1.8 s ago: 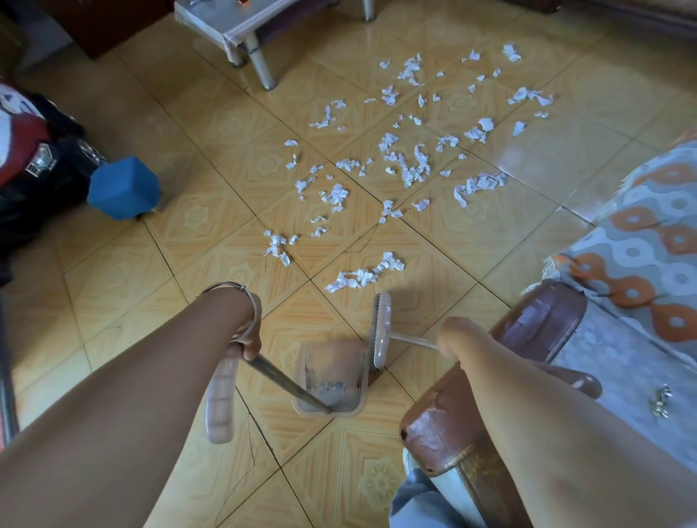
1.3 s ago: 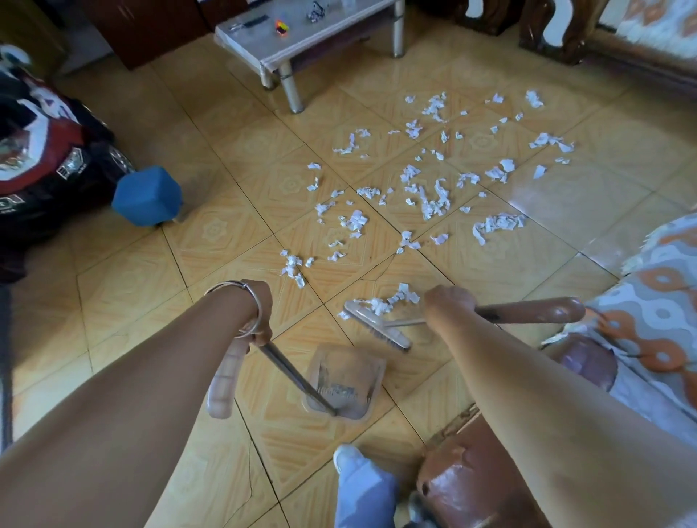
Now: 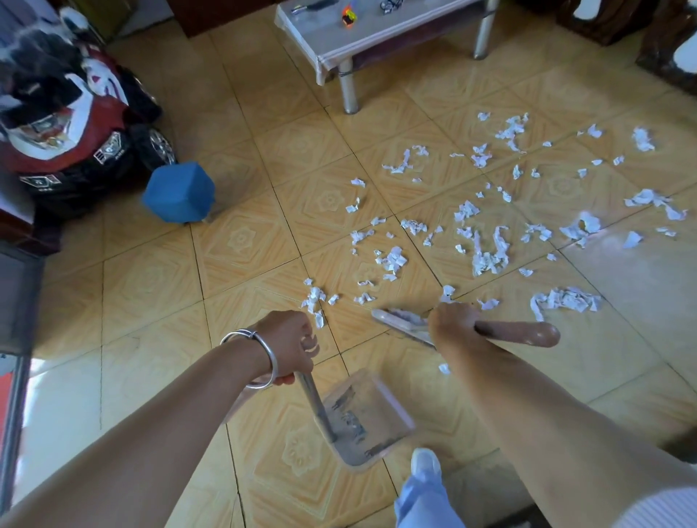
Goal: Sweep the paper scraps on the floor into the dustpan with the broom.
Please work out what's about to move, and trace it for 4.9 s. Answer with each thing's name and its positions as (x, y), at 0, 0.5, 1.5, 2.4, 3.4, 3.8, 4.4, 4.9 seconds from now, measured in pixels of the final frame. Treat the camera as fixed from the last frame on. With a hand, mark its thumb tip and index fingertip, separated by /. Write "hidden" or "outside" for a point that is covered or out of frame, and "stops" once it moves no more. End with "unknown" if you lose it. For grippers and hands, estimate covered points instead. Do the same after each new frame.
broom with pink handle: (423, 330) (410, 287) (314, 283) (302, 212) (412, 151) (348, 128) (374, 139) (420, 144)
translucent long-handled dustpan: (359, 420) (379, 342) (281, 288) (286, 231) (332, 158) (331, 134) (321, 104) (328, 108)
white paper scraps: (474, 240) (469, 236) (448, 238) (449, 228) (451, 220) (464, 199) (455, 208) (446, 215)
left hand: (304, 360)/(312, 341) (305, 303)/(310, 295) (233, 257)/(237, 250) (249, 203)/(250, 205) (297, 130)/(297, 121) (299, 107)/(300, 102) (306, 82)/(309, 82) (319, 75)/(319, 64)
right hand: (444, 326)/(445, 315) (445, 293)/(449, 291) (343, 282)/(349, 279) (332, 216)/(337, 215) (439, 154)/(438, 159) (367, 134)/(372, 139) (391, 144)/(397, 148) (432, 152)/(442, 158)

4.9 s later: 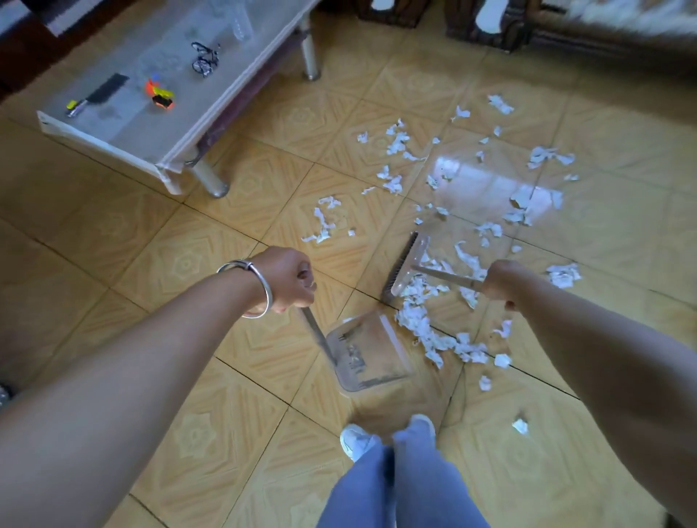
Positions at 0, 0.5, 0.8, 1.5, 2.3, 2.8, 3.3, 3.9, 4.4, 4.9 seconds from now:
broom with pink handle: (452, 278) (492, 278) (475, 279) (541, 364) (523, 317) (485, 289) (409, 242) (448, 248) (442, 249) (457, 246)
translucent long-handled dustpan: (366, 353) (421, 333) (407, 298) (430, 270) (472, 251) (400, 216) (347, 192) (324, 180) (329, 187) (361, 189)
white paper scraps: (441, 283) (468, 279) (466, 261) (479, 261) (496, 243) (464, 229) (412, 196) (411, 211) (414, 214) (422, 212)
left hand: (300, 295)/(301, 288) (360, 251)/(364, 241) (363, 207)/(369, 199) (419, 175)/(418, 168) (474, 167)/(476, 161) (422, 133)/(419, 122) (360, 122)/(360, 111) (340, 122)/(336, 116) (352, 139)/(346, 128) (367, 162)/(364, 149)
right hand: (488, 290)/(496, 286) (540, 323)/(535, 323) (485, 332)/(484, 328) (487, 354)/(489, 363) (487, 318)/(487, 321) (450, 307)/(441, 306) (415, 232)/(414, 220) (413, 251)/(432, 261) (414, 260)/(427, 273) (429, 254)/(440, 268)

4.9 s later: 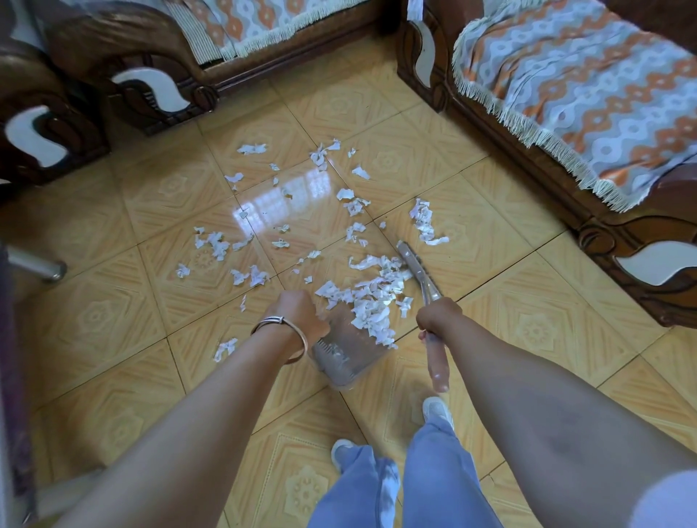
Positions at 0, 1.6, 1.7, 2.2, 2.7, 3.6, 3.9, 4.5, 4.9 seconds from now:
broom with pink handle: (426, 288) (422, 334) (428, 321) (432, 252) (408, 268) (414, 248) (388, 260) (436, 288) (450, 249)
translucent long-handled dustpan: (344, 351) (373, 336) (374, 333) (386, 317) (381, 306) (380, 304) (375, 300) (397, 300) (404, 293)
white paper scraps: (370, 294) (370, 321) (373, 319) (383, 306) (373, 301) (381, 287) (369, 294) (398, 304) (405, 292)
left hand: (312, 322)/(307, 321) (326, 308)/(324, 313) (325, 308)/(323, 317) (327, 317)/(327, 319) (330, 308)/(327, 311) (327, 303)/(322, 304) (323, 301)/(320, 303) (336, 302)/(338, 303) (340, 307)/(341, 308)
right hand: (422, 319)/(432, 314) (460, 358)/(454, 369) (465, 341)/(461, 346) (454, 274)/(455, 282) (434, 288)/(425, 275) (435, 261)/(441, 263) (396, 279)/(399, 280) (473, 290)/(461, 289) (482, 262)/(490, 264)

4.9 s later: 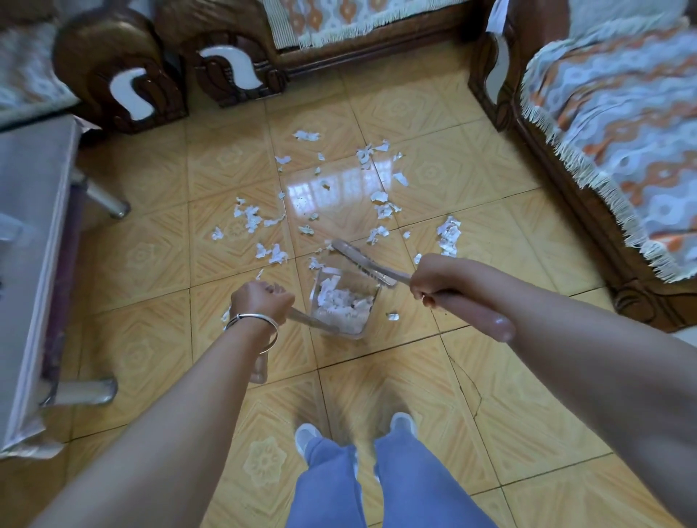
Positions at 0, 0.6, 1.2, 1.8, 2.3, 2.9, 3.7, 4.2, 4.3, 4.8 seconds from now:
broom with pink handle: (394, 274) (401, 281) (310, 284) (245, 296) (212, 272) (166, 276) (181, 272) (217, 226) (207, 227) (199, 207)
translucent long-handled dustpan: (342, 304) (327, 296) (230, 275) (154, 258) (129, 213) (126, 170) (138, 168) (155, 148) (158, 142) (141, 126)
white paper scraps: (341, 303) (326, 294) (229, 272) (154, 256) (127, 211) (125, 170) (138, 167) (155, 147) (158, 142) (141, 125)
left hand: (280, 300)/(276, 301) (241, 295)/(233, 298) (150, 274)/(140, 269) (74, 246)/(62, 234) (47, 197)/(35, 185) (53, 162)/(35, 152) (72, 158)/(56, 147) (89, 138)/(72, 125) (92, 134)/(76, 122) (86, 115)/(73, 104)
right hand: (425, 294)/(425, 298) (421, 294)/(422, 290) (329, 290)/(325, 289) (271, 304)/(265, 303) (241, 278)/(234, 276) (194, 284)/(191, 277) (207, 278)/(201, 271) (238, 236)/(233, 230) (229, 232)/(225, 227) (216, 217)/(208, 211)

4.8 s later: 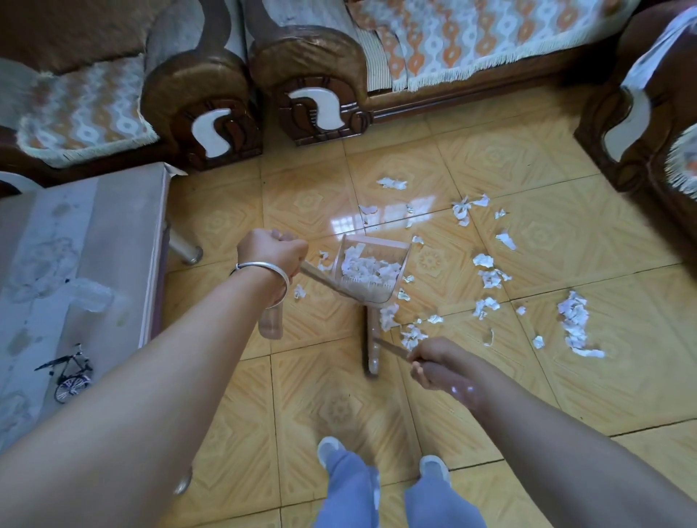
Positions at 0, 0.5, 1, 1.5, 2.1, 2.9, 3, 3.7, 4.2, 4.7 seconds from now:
broom with pink handle: (394, 349) (292, 316) (315, 268) (320, 246) (379, 220) (356, 202) (343, 193) (298, 219) (378, 194) (314, 167)
translucent long-handled dustpan: (369, 270) (326, 230) (313, 182) (310, 162) (293, 165) (270, 220) (268, 224) (281, 237) (314, 220) (313, 187)
white paper scraps: (369, 269) (327, 229) (312, 181) (309, 162) (292, 165) (270, 219) (269, 223) (282, 235) (316, 219) (316, 186)
left hand: (296, 252)/(291, 244) (266, 205)/(253, 197) (249, 160)/(242, 149) (248, 143)/(245, 132) (231, 139)/(227, 129) (218, 186)/(217, 184) (219, 188)/(219, 188) (240, 197)/(236, 205) (273, 178)/(272, 181) (284, 146)/(285, 151)
right hand: (413, 362)/(415, 363) (314, 330)/(314, 330) (340, 271)/(336, 272) (335, 248)/(335, 244) (401, 224)/(392, 215) (366, 218)/(364, 218) (355, 208)/(353, 209) (310, 228)/(309, 222) (378, 205)/(376, 201) (326, 177)/(325, 170)

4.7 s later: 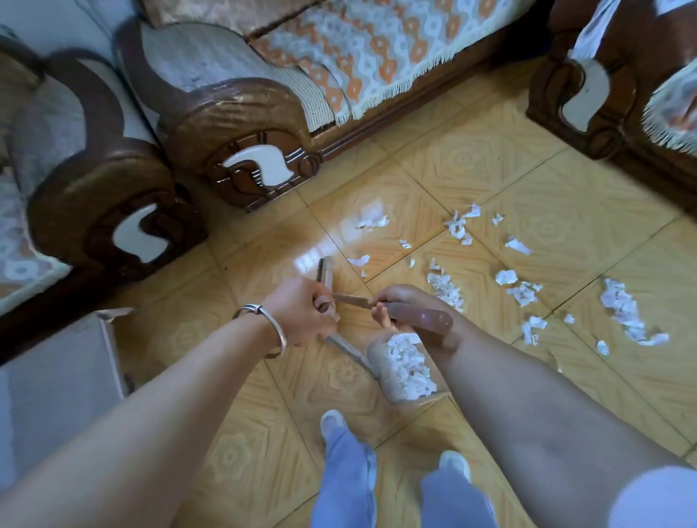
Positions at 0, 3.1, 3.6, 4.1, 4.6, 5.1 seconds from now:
broom with pink handle: (354, 300) hidden (481, 173) (422, 168) (437, 190) (469, 183)
translucent long-handled dustpan: (404, 369) (423, 150) (426, 142) (370, 131) (360, 128) (406, 127)
white paper scraps: (409, 366) (425, 150) (428, 141) (372, 130) (360, 127) (408, 126)
left hand: (329, 315)/(328, 317) (403, 108)/(414, 108) (417, 93)/(428, 97) (384, 77)/(391, 83) (380, 71)/(387, 79) (426, 72)/(430, 77)

